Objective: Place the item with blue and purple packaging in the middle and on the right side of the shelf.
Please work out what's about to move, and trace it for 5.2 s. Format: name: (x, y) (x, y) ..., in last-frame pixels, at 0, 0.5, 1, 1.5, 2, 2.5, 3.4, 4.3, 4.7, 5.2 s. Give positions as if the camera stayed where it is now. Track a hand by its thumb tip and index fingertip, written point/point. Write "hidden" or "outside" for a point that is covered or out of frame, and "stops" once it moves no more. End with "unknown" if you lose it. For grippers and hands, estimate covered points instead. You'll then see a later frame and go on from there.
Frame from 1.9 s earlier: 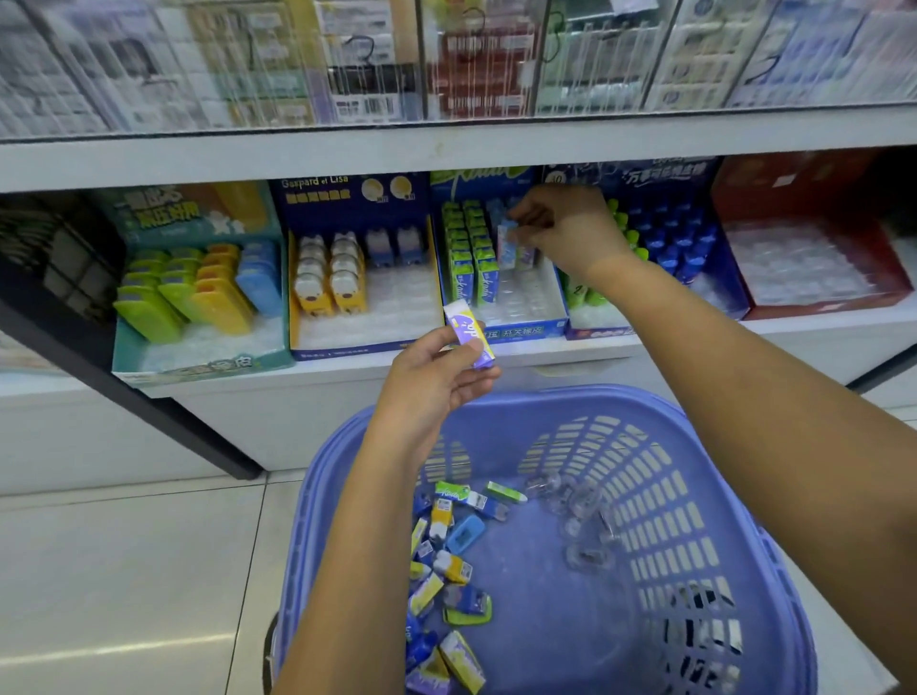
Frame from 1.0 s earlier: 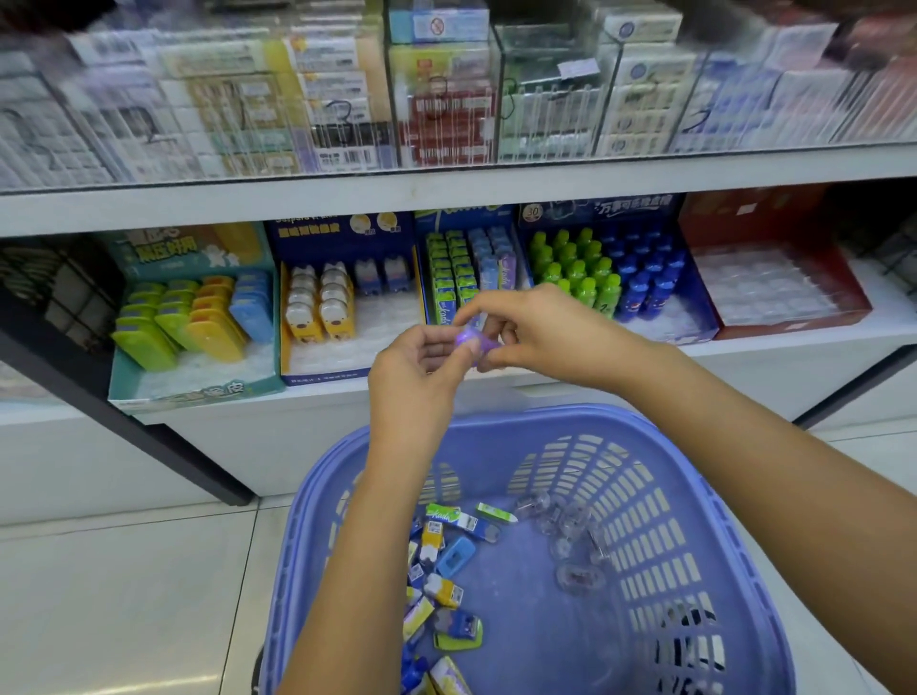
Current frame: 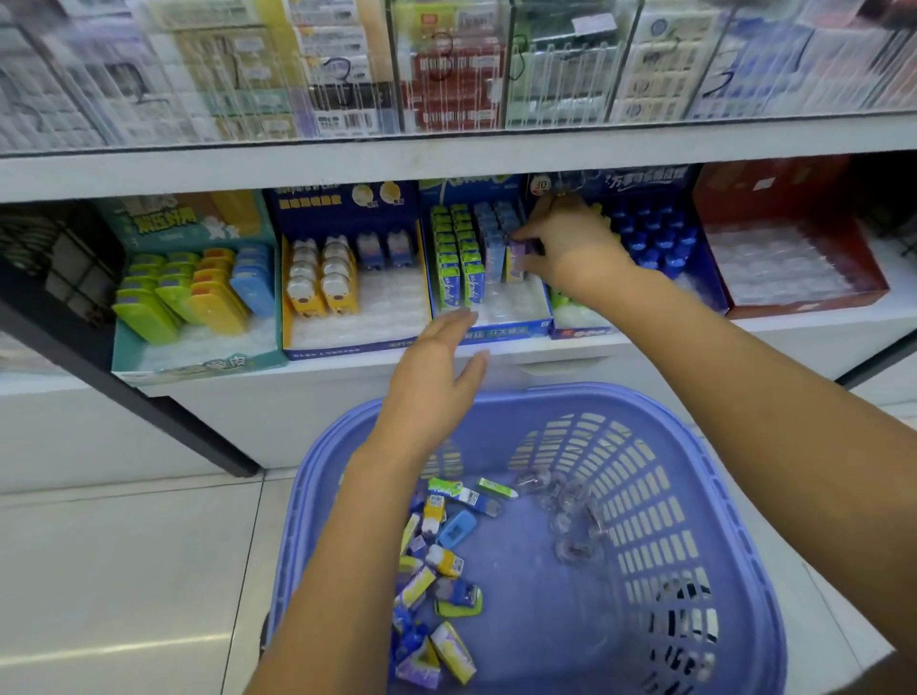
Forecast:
purple and yellow gum-pack eraser: (417, 586) (417, 586) (423, 581) (437, 485) (319, 360) (214, 340) (426, 298) (520, 263) stops
yellow eraser with clear cap: (444, 562) (444, 562) (460, 514) (477, 466) (394, 294) (296, 308) (304, 309) stops
left hand: (483, 346)/(478, 306) (413, 543)/(406, 516) (399, 548)/(398, 538) (444, 470)/(451, 481) (333, 342)/(359, 346) (241, 338)/(244, 330) (415, 304)/(439, 304) (499, 356)/(490, 299) (465, 364)/(470, 365) (420, 540)/(417, 532)
right hand: (518, 247)/(518, 234) (466, 554)/(459, 528) (449, 572)/(461, 562) (482, 464)/(459, 453) (407, 290)/(396, 264) (304, 304)/(299, 289) (442, 304)/(440, 289) (522, 252)/(521, 237) (489, 314)/(499, 299) (460, 513)/(429, 497)

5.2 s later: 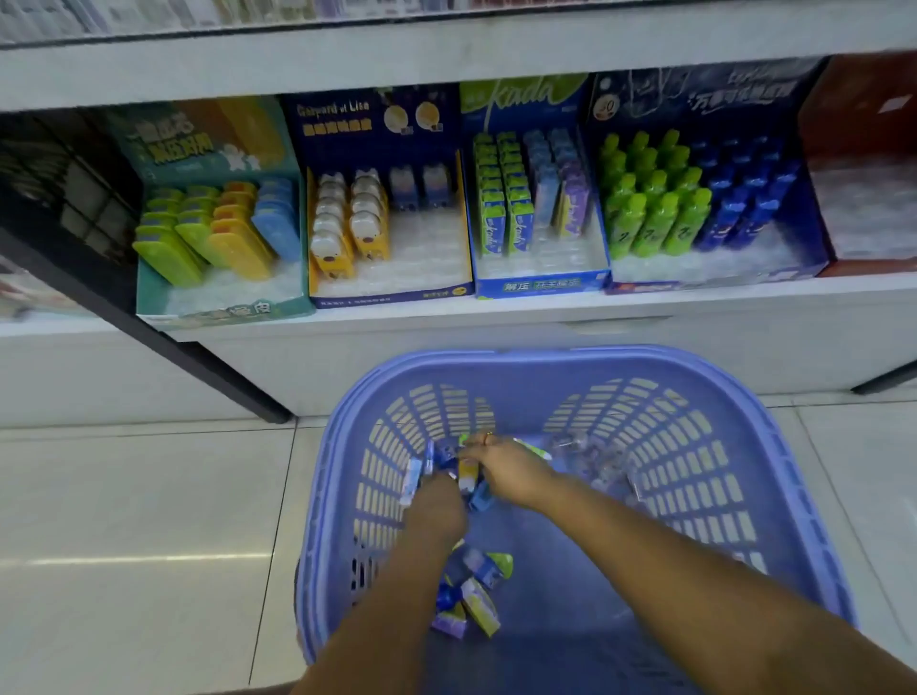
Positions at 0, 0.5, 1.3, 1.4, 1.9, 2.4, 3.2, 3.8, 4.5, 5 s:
purple and yellow gum-pack eraser: hidden hidden (318, 305) (304, 306) (298, 295) (399, 246) (578, 218) stops
yellow eraser with clear cap: (467, 473) (520, 477) (413, 239) (386, 239) (368, 250) stops
green and blue gum-pack eraser: (534, 450) (534, 450) (534, 450) (534, 450) (534, 450) (534, 450) (534, 450) (530, 445) (538, 474) (567, 262)
green and blue gum-pack eraser: (480, 447) (480, 447) (480, 447) (480, 447) (480, 447) (480, 447) (480, 447) (491, 447) (490, 461) (508, 358)
left hand: (449, 498)/(446, 489) (450, 490)/(442, 488) (350, 305)/(325, 312) (334, 304)/(314, 300) (304, 290)/(315, 307) (405, 245)/(417, 249) (531, 320)/(518, 254) (481, 455)/(495, 422) (490, 469)/(486, 463) (508, 363)/(505, 366)
right hand: (491, 474)/(459, 456) (516, 488)/(510, 473) (415, 236)/(419, 208) (385, 235)/(385, 215) (369, 246)/(366, 226) (412, 237)/(414, 232) (582, 208)/(581, 193) (532, 446)/(534, 437) (533, 463)/(532, 455) (581, 253)/(591, 227)

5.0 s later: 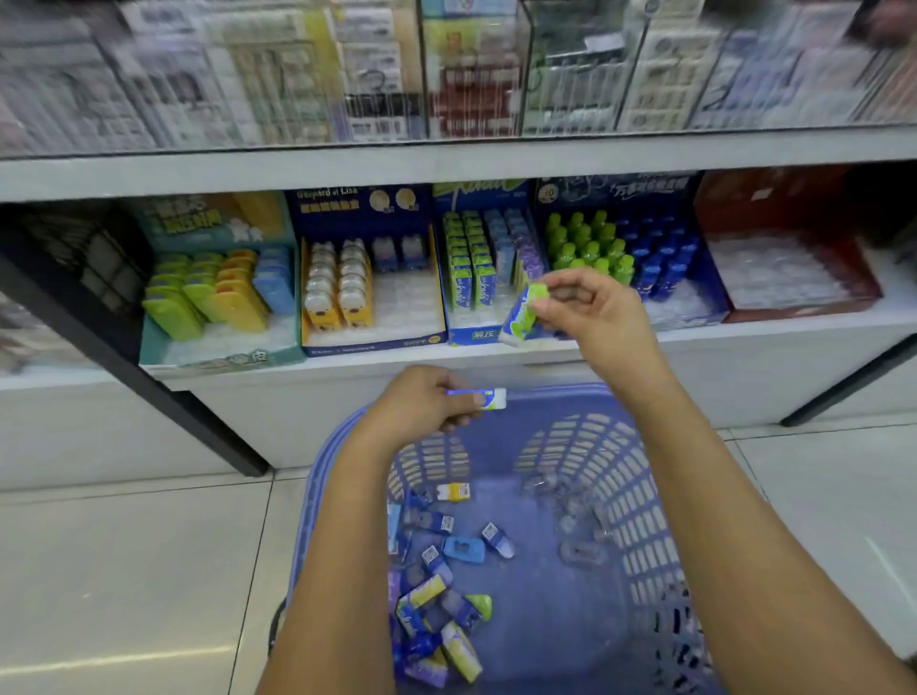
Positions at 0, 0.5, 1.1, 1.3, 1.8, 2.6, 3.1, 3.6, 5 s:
green and blue gum-pack eraser: (523, 314) (477, 295) (463, 297) stops
green and blue gum-pack eraser: (479, 398) (417, 342) (412, 331) (428, 335) (481, 315) (488, 299) stops
dark blue eraser with clear cap: (497, 540) (497, 540) (497, 540) (497, 540) (497, 540) (497, 540) (497, 540) (495, 526) (379, 267)
dark blue eraser with clear cap: (434, 523) (434, 523) (434, 523) (434, 523) (434, 523) (434, 523) (434, 523) hidden (357, 339)
left hand: (478, 400)/(476, 402) (423, 337)/(416, 329) (417, 323)/(410, 311) (432, 330)/(426, 311) (474, 304)/(469, 280) (495, 364)/(485, 306) (419, 470)/(423, 473) (437, 523)/(436, 500) (370, 336)/(355, 348)
right hand: (532, 306)/(539, 286) (456, 282)/(493, 276) (462, 295)/(470, 287) (465, 300)/(471, 290) (477, 319)/(480, 290) (495, 290)/(494, 281) (480, 482)/(474, 467) (496, 553)/(484, 523) (385, 254)/(383, 243)

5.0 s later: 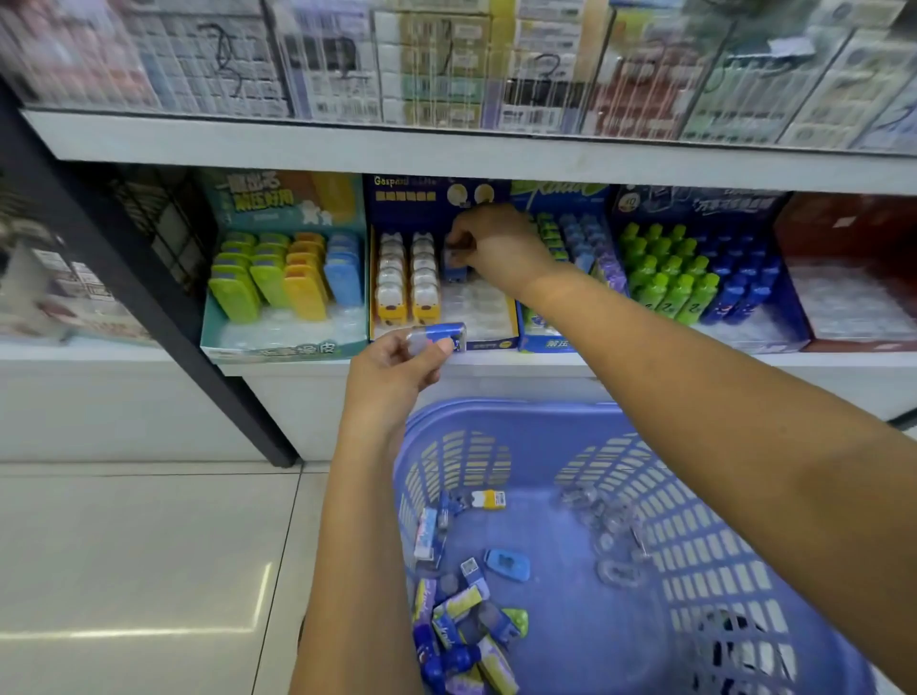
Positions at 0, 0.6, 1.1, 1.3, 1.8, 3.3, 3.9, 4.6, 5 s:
dark blue eraser with clear cap: (437, 338) (455, 312) (489, 258) stops
dark blue eraser with clear cap: (474, 576) (474, 576) (474, 576) (474, 576) (474, 576) (598, 434) (494, 266) (488, 274) hidden
dark blue eraser with clear cap: hidden hidden hidden hidden hidden (500, 509) (471, 349) (470, 338) (468, 321)
left hand: (447, 336)/(432, 347) (465, 324)/(461, 313) (496, 355)/(478, 312) (495, 355)/(479, 312) (488, 380)/(492, 385) (517, 495)/(510, 504) (483, 355)/(480, 339) (480, 345)/(471, 341) (482, 328)/(466, 310)
right hand: (458, 249)/(454, 237) (447, 314)/(439, 296) (500, 247)/(495, 230) (492, 255)/(492, 241) (506, 331)/(505, 320) (587, 415)/(557, 406) (500, 262)/(499, 239) (492, 251)/(492, 244) (470, 325)/(448, 303)

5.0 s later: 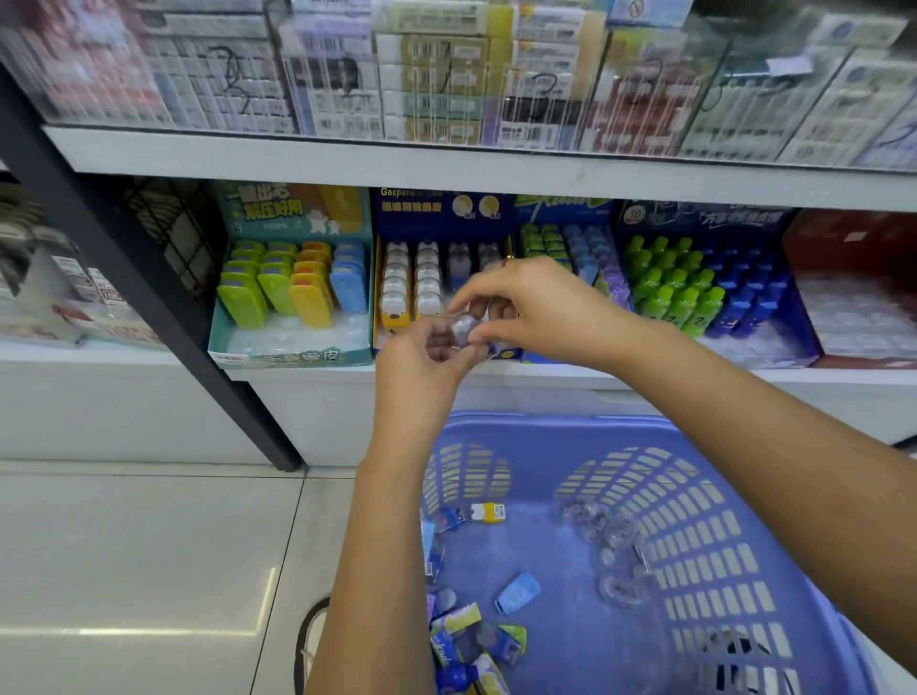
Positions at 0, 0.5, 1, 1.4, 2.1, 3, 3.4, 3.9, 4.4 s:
dark blue eraser with clear cap: (470, 331) (463, 282) stops
dark blue eraser with clear cap: (497, 642) (497, 642) (497, 642) (497, 642) (520, 583) (490, 283) (494, 294) hidden hidden
dark blue eraser with clear cap: hidden hidden hidden hidden hidden (473, 368) (460, 341) (464, 294) (462, 298)
left hand: (482, 339)/(468, 321) (480, 366)/(466, 324) (482, 356)/(479, 339) (472, 546)/(465, 539) (445, 585)/(441, 578) (487, 370)/(485, 360) (463, 353)/(462, 337) (473, 328)/(444, 291) (473, 371)/(455, 326)
right hand: (470, 336)/(449, 313) (464, 282)/(468, 264) (475, 280)/(470, 263) (526, 611)/(513, 572) (525, 593)/(515, 569) (499, 275)/(502, 258) (499, 286)/(501, 273) (463, 277)/(463, 270) (462, 298)/(460, 278)

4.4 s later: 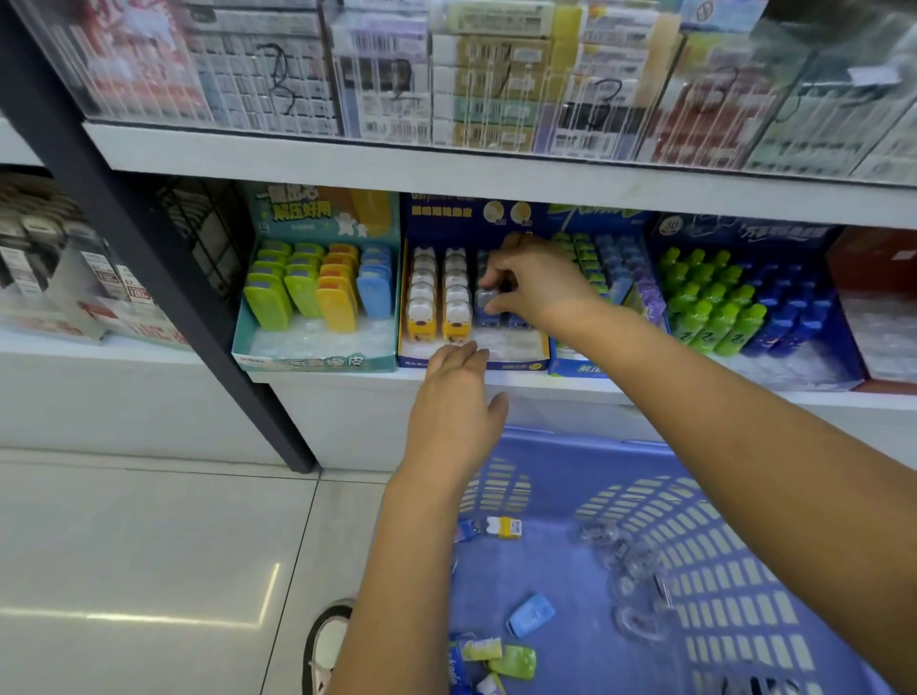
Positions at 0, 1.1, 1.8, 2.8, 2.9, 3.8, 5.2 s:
dark blue eraser with clear cap: (467, 529) (468, 548) (517, 535) (521, 309) (518, 313) hidden (503, 316)
dark blue eraser with clear cap: hidden hidden hidden (463, 378) (461, 373) (491, 310) (466, 314)
left hand: (499, 381)/(481, 333) (462, 574)/(442, 543) (489, 586)/(463, 564) (476, 347)/(494, 373) (465, 345)/(488, 367) (504, 368)/(477, 331) (458, 560)/(446, 552)
right hand: (489, 305)/(487, 283) (475, 539)/(460, 521) (532, 547)/(529, 526) (533, 309)/(529, 290) (529, 311)/(524, 292) (501, 304)/(504, 288) (474, 666)/(460, 626)

